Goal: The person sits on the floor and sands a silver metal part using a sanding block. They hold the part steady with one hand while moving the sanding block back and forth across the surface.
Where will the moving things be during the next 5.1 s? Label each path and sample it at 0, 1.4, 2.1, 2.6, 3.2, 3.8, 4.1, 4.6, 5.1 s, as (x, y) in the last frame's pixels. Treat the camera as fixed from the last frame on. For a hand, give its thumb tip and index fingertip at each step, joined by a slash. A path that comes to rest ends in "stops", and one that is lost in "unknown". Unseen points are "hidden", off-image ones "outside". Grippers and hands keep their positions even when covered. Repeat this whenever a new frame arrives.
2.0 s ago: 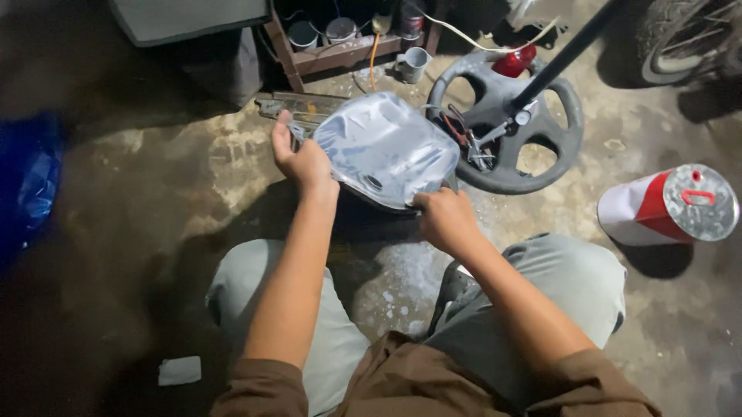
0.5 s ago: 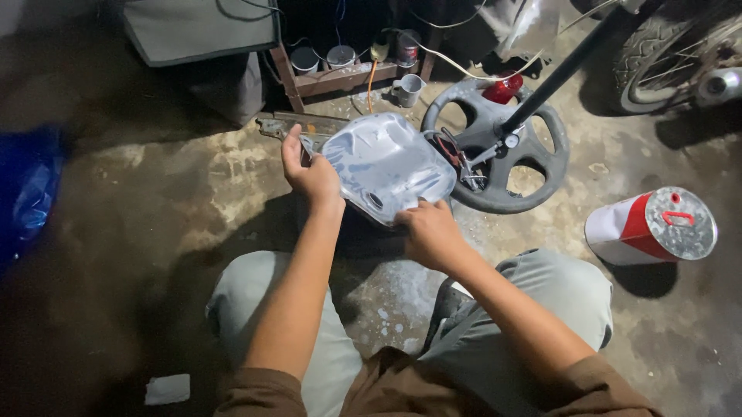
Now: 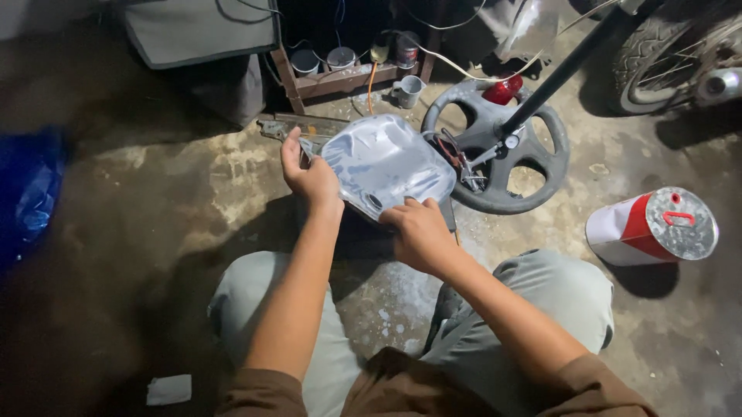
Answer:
folded gray sandpaper: hidden hidden (445, 202) (446, 200) (441, 198) (419, 205) (420, 208) (429, 203) (431, 200)
left hand: (320, 159)/(298, 126) (319, 153)/(293, 120) (315, 156)/(288, 125) (309, 161)/(284, 128) (307, 163)/(282, 131) (311, 159)/(288, 127) stops
right hand: (402, 241)/(385, 227) (423, 231)/(411, 230) (421, 228)/(414, 230) (425, 226)/(415, 223) (412, 221)/(405, 215) (406, 240)/(390, 207) (407, 248)/(393, 205) (417, 239)/(410, 203) (420, 231)/(414, 193)

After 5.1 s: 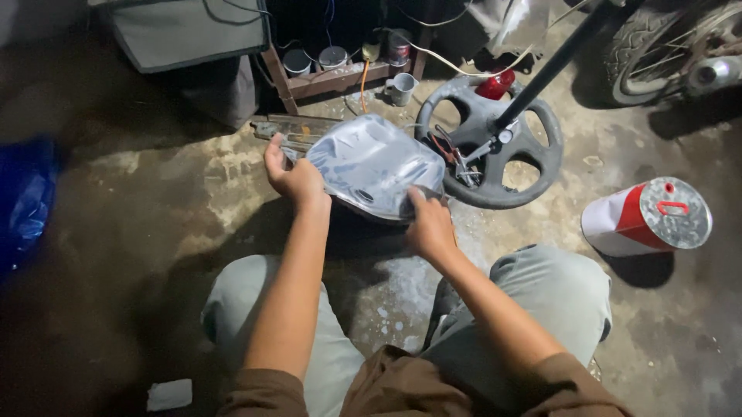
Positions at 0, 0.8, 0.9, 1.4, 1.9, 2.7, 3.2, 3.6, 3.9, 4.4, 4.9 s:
folded gray sandpaper: (424, 197) (437, 167) (446, 158) (476, 145) (480, 130) (475, 124) (461, 132) (448, 153) (405, 193) (420, 174) (390, 195)
left hand: (305, 166)/(280, 132) (299, 162)/(270, 143) (301, 156)/(275, 141) (307, 135)/(289, 120) (310, 139)/(293, 119) (310, 140)/(292, 123) (308, 140)/(288, 124) (304, 143)/(285, 127) (303, 144)/(284, 129) (305, 152)/(281, 136) (307, 153)/(286, 136)
right hand: (413, 229)/(407, 191) (442, 170)/(442, 160) (448, 160)/(453, 155) (483, 142)/(488, 131) (493, 140)/(503, 119) (480, 154)/(483, 111) (476, 140)/(476, 128) (436, 177)/(435, 163) (404, 230)/(381, 210) (412, 198)/(395, 190) (395, 216)/(372, 202)

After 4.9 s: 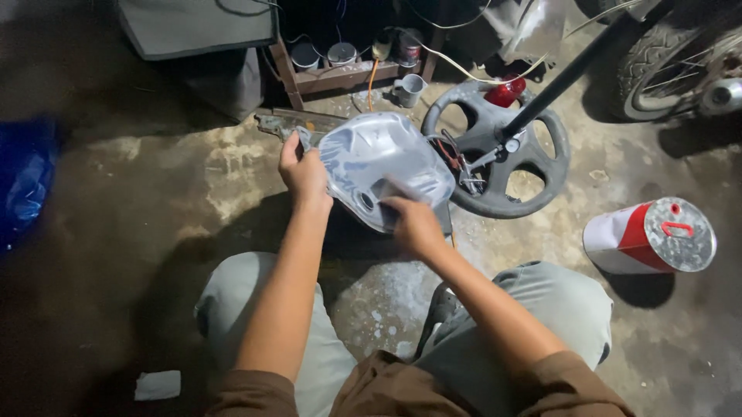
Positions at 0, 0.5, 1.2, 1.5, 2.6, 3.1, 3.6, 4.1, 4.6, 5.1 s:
folded gray sandpaper: (398, 195) (402, 198) (399, 201) (398, 198) (455, 175) (420, 197) (479, 173) (451, 139) (437, 159) (407, 161)
right hand: (402, 216)/(380, 201) (395, 221)/(376, 204) (393, 222)/(372, 204) (382, 214)/(373, 202) (440, 206)/(431, 177) (408, 218)/(396, 203) (465, 194)/(462, 178) (444, 175)/(428, 137) (422, 191)/(406, 169) (405, 181)/(385, 168)

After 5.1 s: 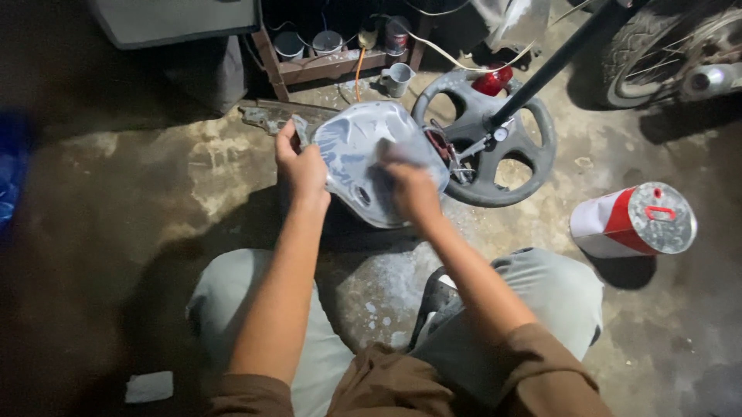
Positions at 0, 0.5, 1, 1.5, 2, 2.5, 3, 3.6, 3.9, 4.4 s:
folded gray sandpaper: (401, 156) (415, 150) (383, 156) (384, 155) (388, 146) (387, 145) (389, 144) (408, 136) (405, 140) (387, 159)
right hand: (399, 177)/(379, 164) (402, 181)/(390, 160) (372, 186)/(369, 160) (366, 174)/(373, 176) (376, 164)/(394, 172) (372, 167)/(379, 126) (367, 165)/(384, 136) (389, 143)/(413, 120) (392, 143)/(418, 122) (368, 162)/(389, 137)

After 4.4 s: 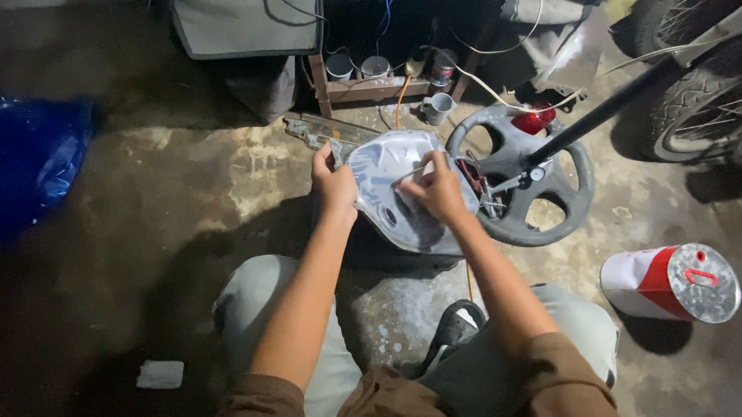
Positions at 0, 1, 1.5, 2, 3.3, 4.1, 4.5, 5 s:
folded gray sandpaper: (415, 182) (413, 187) (440, 172) (424, 179) (407, 186) (435, 176) (403, 185) (441, 174)
right hand: (395, 183)/(419, 161) (394, 192)/(415, 166) (424, 170)/(451, 153) (408, 177)/(432, 157) (391, 189)/(415, 170) (423, 171)/(450, 157) (391, 186)/(416, 168) (428, 173)/(453, 159)

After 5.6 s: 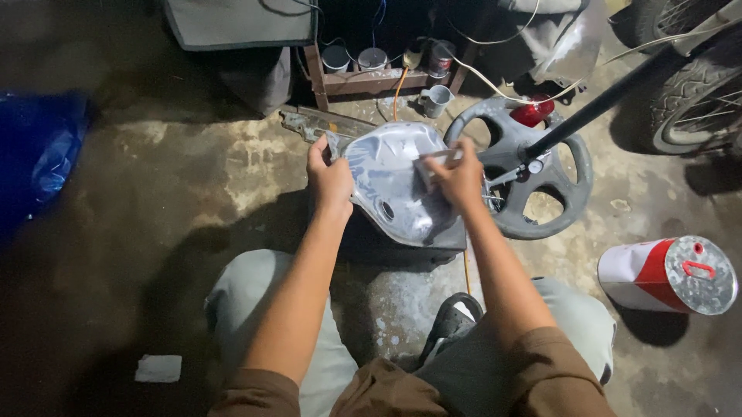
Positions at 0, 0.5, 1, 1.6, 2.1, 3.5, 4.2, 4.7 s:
folded gray sandpaper: (436, 163) (410, 173) (397, 174) (413, 172) (426, 161) (438, 150) (406, 158) (437, 152)
right hand: (422, 159)/(448, 145) (397, 171)/(422, 154) (385, 175)/(409, 157) (396, 166)/(423, 152) (410, 157)/(439, 145) (424, 145)/(457, 140) (391, 155)/(422, 141) (422, 146)/(456, 137)

